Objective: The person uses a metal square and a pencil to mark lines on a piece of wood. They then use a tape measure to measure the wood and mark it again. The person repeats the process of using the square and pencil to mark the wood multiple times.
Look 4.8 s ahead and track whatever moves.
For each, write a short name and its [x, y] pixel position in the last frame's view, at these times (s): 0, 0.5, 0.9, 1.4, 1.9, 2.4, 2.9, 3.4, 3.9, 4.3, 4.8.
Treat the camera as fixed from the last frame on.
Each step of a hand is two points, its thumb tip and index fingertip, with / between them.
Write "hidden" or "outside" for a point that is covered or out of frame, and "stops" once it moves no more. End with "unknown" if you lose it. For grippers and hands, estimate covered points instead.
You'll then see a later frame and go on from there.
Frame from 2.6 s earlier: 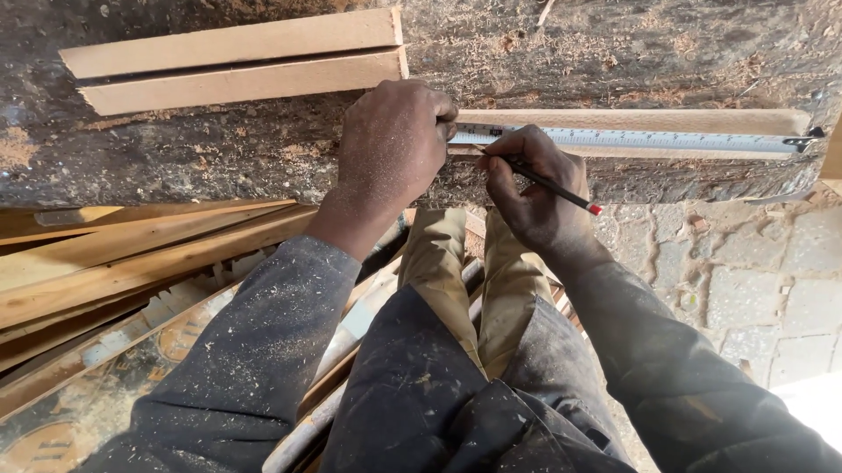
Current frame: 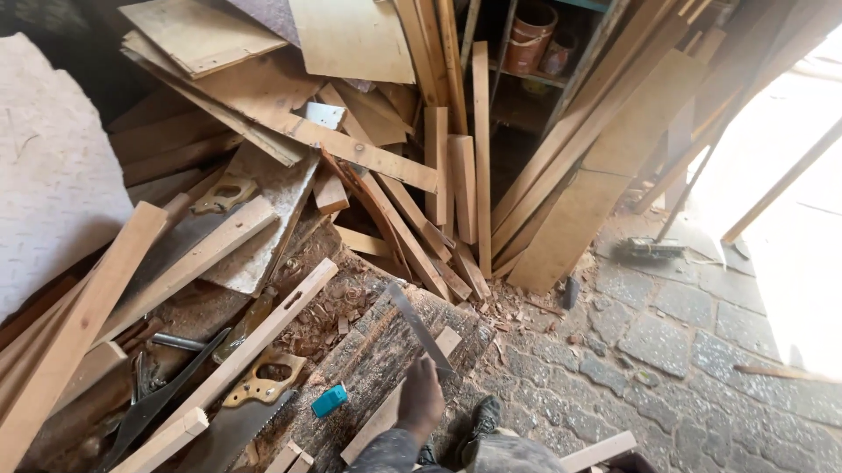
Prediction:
short wooden batten: [392, 405] [402, 403] [406, 400] [405, 396] [401, 398] [399, 395] [397, 395] [397, 395] [402, 397] [399, 392] [394, 383]
black pencil with red end: hidden hidden hidden [547, 324] [507, 333] [475, 316] [465, 328] [462, 326] [463, 321] [453, 331] [457, 322]
left hand: [432, 384]/[431, 367] [445, 390]/[448, 359] [454, 375]/[451, 340] [455, 369]/[448, 342] [446, 370]/[448, 339] [445, 368]/[446, 336] [442, 365]/[442, 334] [441, 368]/[442, 335] [442, 377]/[448, 343] [443, 386]/[449, 353] [433, 379]/[444, 349]

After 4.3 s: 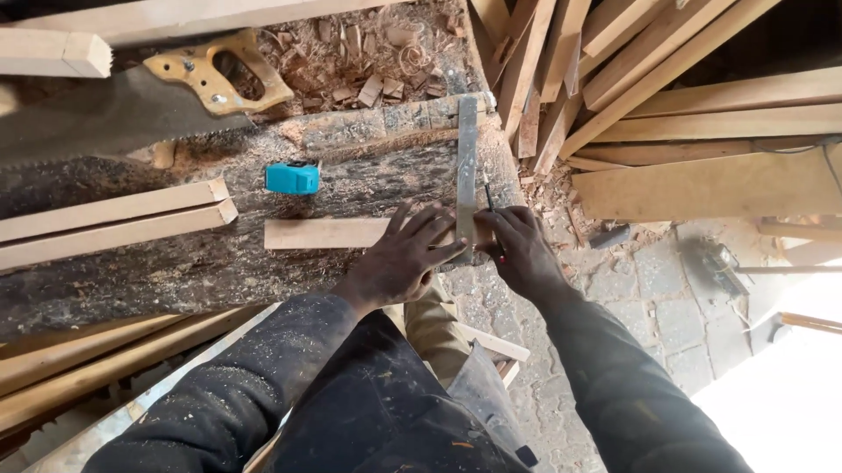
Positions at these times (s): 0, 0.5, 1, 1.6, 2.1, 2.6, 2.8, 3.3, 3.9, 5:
short wooden batten: [376, 233] [378, 218] [373, 218] [377, 213] [379, 213] [380, 213] [376, 231] [367, 227] [358, 220] [362, 216]
metal try square: [466, 176] [474, 167] [480, 172] [480, 171] [480, 171] [480, 171] [469, 174] [446, 169] [458, 175] [462, 169]
black pencil with red end: [493, 221] [508, 217] [552, 269] [528, 259] [521, 274] [545, 206] [511, 223] [492, 213] [496, 217] [503, 242]
left hand: [428, 270]/[466, 248] [423, 254]/[464, 237] [435, 270]/[473, 236] [441, 258]/[471, 231] [446, 253]/[472, 232] [433, 243]/[472, 232] [430, 245]/[469, 234] [418, 246]/[457, 234] [406, 250]/[450, 242] [431, 246]/[464, 227]
right hand: [478, 250]/[477, 220] [485, 225]/[486, 215] [539, 259]/[531, 227] [523, 256]/[516, 237] [515, 265]/[497, 263] [532, 201]/[521, 191] [491, 247]/[490, 224] [479, 221]/[471, 214] [471, 237]/[475, 211] [499, 249]/[499, 222]

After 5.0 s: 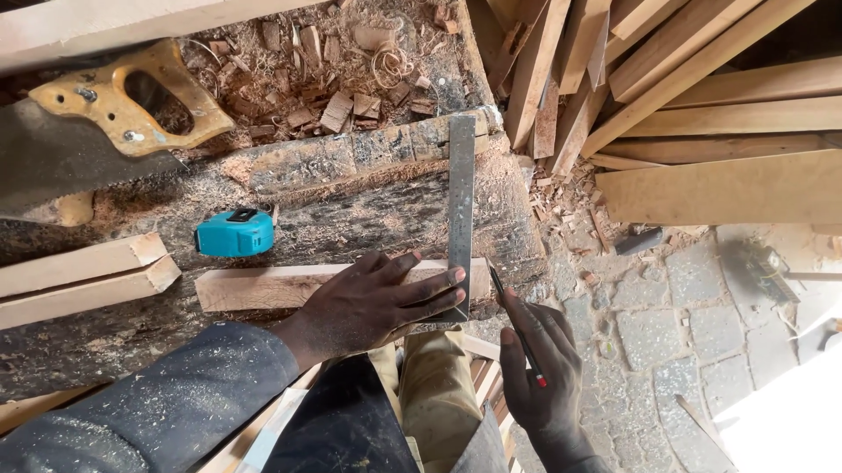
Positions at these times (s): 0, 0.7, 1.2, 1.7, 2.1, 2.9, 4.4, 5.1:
short wooden batten: [329, 282] [330, 283] [329, 285] [324, 286] [324, 305] [329, 299] [326, 310] [433, 264]
metal try square: [460, 214] [461, 216] [458, 215] [459, 216] [455, 227] [455, 222] [441, 243] [119, 342]
black pencil with red end: [516, 323] [527, 359] [542, 271] [545, 370] [494, 267] [515, 290] [542, 329] [479, 311]
left hand: [422, 315]/[463, 294] [425, 309]/[461, 292] [405, 304]/[463, 305] [405, 311]/[458, 305] [402, 334]/[441, 317] [405, 325]/[450, 320] [389, 351]/[427, 345] [295, 457]/outside
right hand: [510, 332]/[510, 295] [515, 355]/[497, 335] [535, 265]/[512, 252] [532, 361]/[513, 336] [471, 309]/[475, 283] [485, 310]/[487, 292] [526, 338]/[512, 302] [459, 376]/[465, 337]

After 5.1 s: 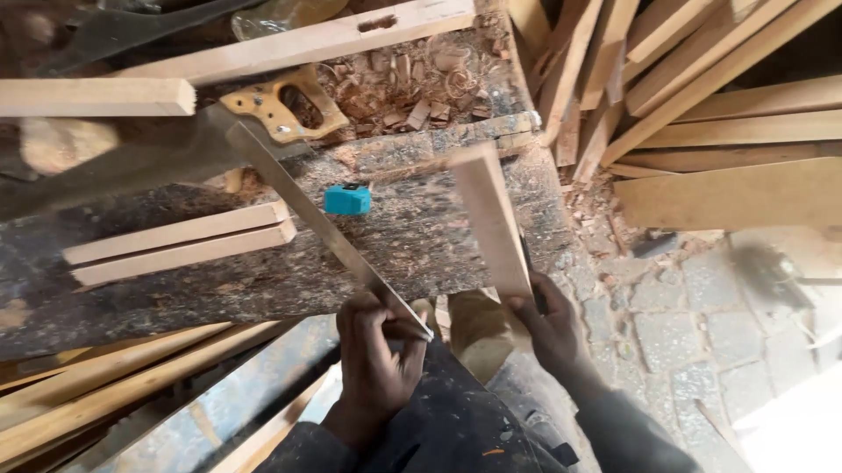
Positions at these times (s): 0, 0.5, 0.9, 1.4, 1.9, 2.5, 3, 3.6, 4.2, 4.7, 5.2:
short wooden batten: [492, 221] [525, 197] [435, 258] [421, 261] [418, 264] [414, 264] [417, 263] [416, 265] [413, 261] [416, 247] [413, 244]
metal try square: [329, 234] [483, 162] [478, 204] [488, 211] [506, 210] [503, 208] [506, 207] [506, 207] [501, 206] [493, 194] [509, 180]
black pencil with red end: [526, 255] [510, 279] [585, 308] [560, 239] [540, 244] [565, 287] [544, 286] [534, 279] [533, 236] [524, 217] [571, 234]
left hand: [422, 315]/[405, 329] [507, 254]/[482, 235] [433, 280]/[437, 254] [455, 295]/[475, 254] [480, 286]/[504, 271] [477, 291]/[508, 273] [480, 287]/[509, 271] [479, 288]/[510, 272] [471, 279]/[503, 268] [472, 281]/[500, 265] [475, 267]/[506, 254]
right hand: [513, 299]/[514, 277] [471, 315]/[469, 296] [548, 323]/[563, 302] [519, 275]/[540, 238] [518, 276]/[521, 243] [561, 299]/[549, 271] [544, 298]/[539, 267] [538, 279]/[529, 277] [525, 279]/[523, 254] [519, 253]/[516, 235] [546, 260]/[549, 244]

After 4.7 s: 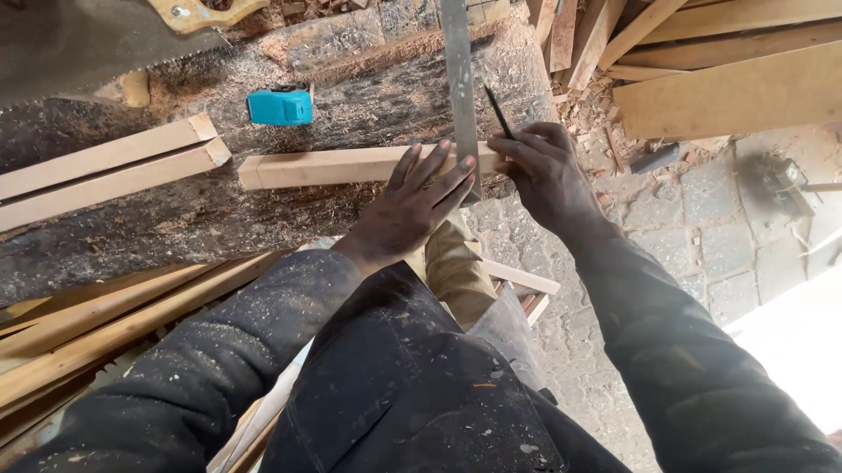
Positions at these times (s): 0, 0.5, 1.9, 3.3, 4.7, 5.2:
short wooden batten: [372, 166] [366, 159] [370, 147] [377, 156] [373, 162] [371, 177]
metal try square: [462, 92] [480, 70] [477, 76] [478, 97] [476, 98] [461, 103]
black pencil with red end: [501, 121] [556, 137] [566, 85] [525, 123] [558, 120] [492, 130]
left hand: [442, 203]/[472, 182] [442, 185]/[478, 167] [439, 186]/[474, 168] [440, 194]/[468, 182] [440, 195]/[470, 181] [437, 200]/[465, 185]
right hand: [496, 166]/[491, 144] [525, 172]/[530, 151] [556, 84]/[538, 75] [502, 158]/[508, 141] [538, 110]/[522, 106] [486, 182]/[484, 156]

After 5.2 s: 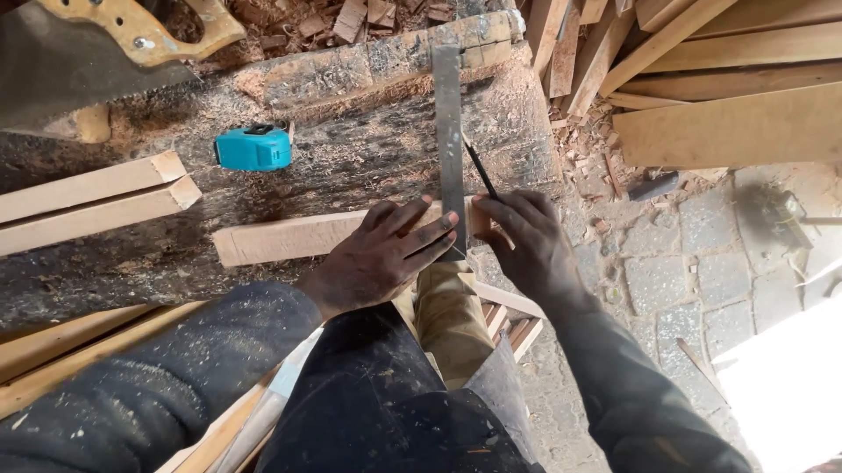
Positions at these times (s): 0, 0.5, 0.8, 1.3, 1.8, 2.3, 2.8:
short wooden batten: [347, 231] [333, 211] [332, 210] [329, 207] [330, 207] [319, 217] [317, 260]
metal try square: [450, 150] [451, 117] [455, 120] [448, 113] [449, 114] [444, 120] [494, 232]
black pencil with red end: [483, 176] [493, 152] [496, 152] [519, 223] [490, 238] [505, 192] [610, 353]
left hand: [421, 252]/[452, 239] [421, 241]/[449, 221] [424, 244]/[449, 223] [417, 242]/[444, 218] [410, 238]/[444, 220] [413, 237]/[446, 217] [449, 346]/[496, 325]
right hand: [476, 230]/[474, 205] [476, 198]/[475, 181] [477, 195]/[479, 175] [514, 249]/[513, 201] [483, 272]/[486, 219] [508, 166]/[495, 179] [601, 358]/[557, 342]

